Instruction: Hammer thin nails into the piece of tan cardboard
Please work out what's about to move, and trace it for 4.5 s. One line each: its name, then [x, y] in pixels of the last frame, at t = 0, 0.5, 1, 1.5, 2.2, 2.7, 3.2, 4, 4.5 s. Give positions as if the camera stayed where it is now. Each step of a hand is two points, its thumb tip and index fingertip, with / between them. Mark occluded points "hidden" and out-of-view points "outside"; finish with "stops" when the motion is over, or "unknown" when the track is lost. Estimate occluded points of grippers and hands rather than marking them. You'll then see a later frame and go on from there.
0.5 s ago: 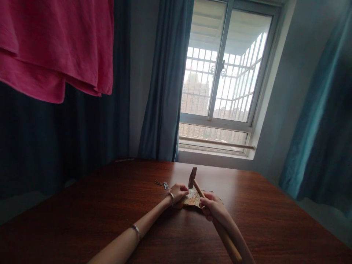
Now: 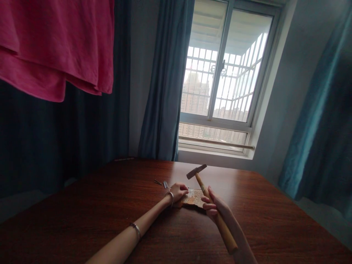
wooden-handled hammer: [209, 198] [206, 199] [204, 200] [204, 199] [204, 199] [216, 195] [227, 201] stops
left hand: [189, 192]/[188, 191] [189, 192]/[188, 192] [189, 192]/[188, 192] [189, 192]/[188, 192] [189, 192]/[188, 192] [185, 192]/[188, 191] [185, 204]/[188, 186] [186, 207]/[187, 190] [187, 208]/[187, 190]

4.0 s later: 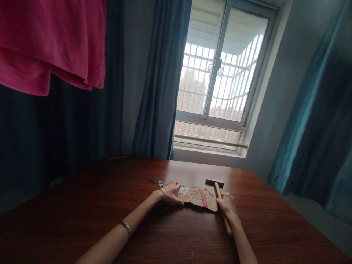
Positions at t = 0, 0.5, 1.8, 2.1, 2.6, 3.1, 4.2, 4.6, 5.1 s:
thin metal nail: [154, 182] [154, 182] [153, 183] [152, 183] [152, 182] [184, 180] [196, 192] [199, 190] [187, 186]
left hand: [181, 206]/[182, 189] [181, 206]/[182, 189] [153, 182]/[151, 179] [152, 183]/[150, 180] [151, 183]/[150, 180] [183, 182]/[181, 185] [199, 192]/[198, 195] [183, 179]/[184, 174] [179, 191]/[185, 180]
right hand: [219, 199]/[218, 196] [220, 199]/[221, 197] [217, 195]/[216, 193] [217, 195]/[216, 193] [217, 195]/[216, 193] [198, 192]/[195, 192] [197, 193]/[196, 191] [200, 189]/[199, 190] [188, 185]/[186, 185]

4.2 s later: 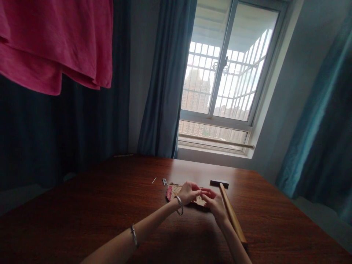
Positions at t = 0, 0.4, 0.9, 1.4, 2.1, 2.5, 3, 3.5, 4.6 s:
wooden-handled hammer: [227, 200] [227, 200] [227, 200] [227, 200] [227, 200] [227, 200] [226, 201] [227, 203] [201, 201]
thin metal nail: [200, 191] [203, 190] [191, 186] [189, 187] stops
left hand: [203, 192]/[202, 195] [187, 178]/[188, 173] [183, 190]/[189, 179] [183, 190]/[189, 181] [190, 189]/[190, 186] stops
right hand: [201, 193]/[200, 190] [204, 189]/[203, 190] [192, 185]/[190, 184] [191, 186]/[189, 186] [189, 189]/[188, 190] [191, 191]/[188, 192] [228, 205]/[229, 200] [232, 218]/[233, 221] [211, 227]/[209, 218]

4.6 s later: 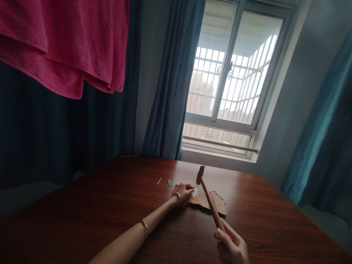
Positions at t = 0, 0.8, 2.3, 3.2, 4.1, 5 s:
wooden-handled hammer: [210, 201] [207, 202] [209, 202] [208, 201] hidden [237, 209]
left hand: [194, 190]/[194, 190] [194, 191]/[194, 190] [194, 192]/[193, 192] [194, 192]/[193, 192] [192, 193]/[193, 190] [186, 194]/[193, 183]

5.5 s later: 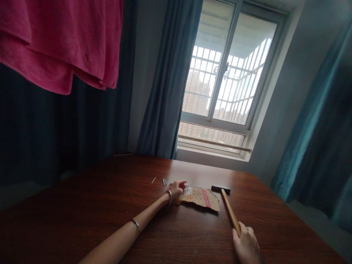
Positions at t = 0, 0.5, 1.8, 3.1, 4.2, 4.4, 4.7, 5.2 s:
thin metal nail: [153, 180] [153, 180] [156, 179] [199, 183] [191, 187] stops
right hand: [237, 230]/[238, 224] [222, 201]/[223, 196] [200, 203]/[202, 193] [199, 183]/[197, 184] [191, 189]/[189, 190] stops

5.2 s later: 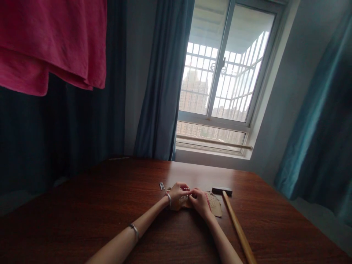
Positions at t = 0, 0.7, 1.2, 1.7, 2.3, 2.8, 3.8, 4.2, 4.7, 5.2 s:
wooden-handled hammer: [232, 212] [232, 212] [232, 212] [231, 213] [219, 204] [204, 204] stops
right hand: [190, 194]/[188, 195] [229, 206]/[229, 199] [243, 241]/[248, 236] [239, 239]/[242, 240] [231, 225]/[226, 222] [221, 232]/[214, 226] [219, 237]/[214, 229] [220, 238]/[215, 230] [219, 238]/[214, 229] [217, 237]/[212, 228]

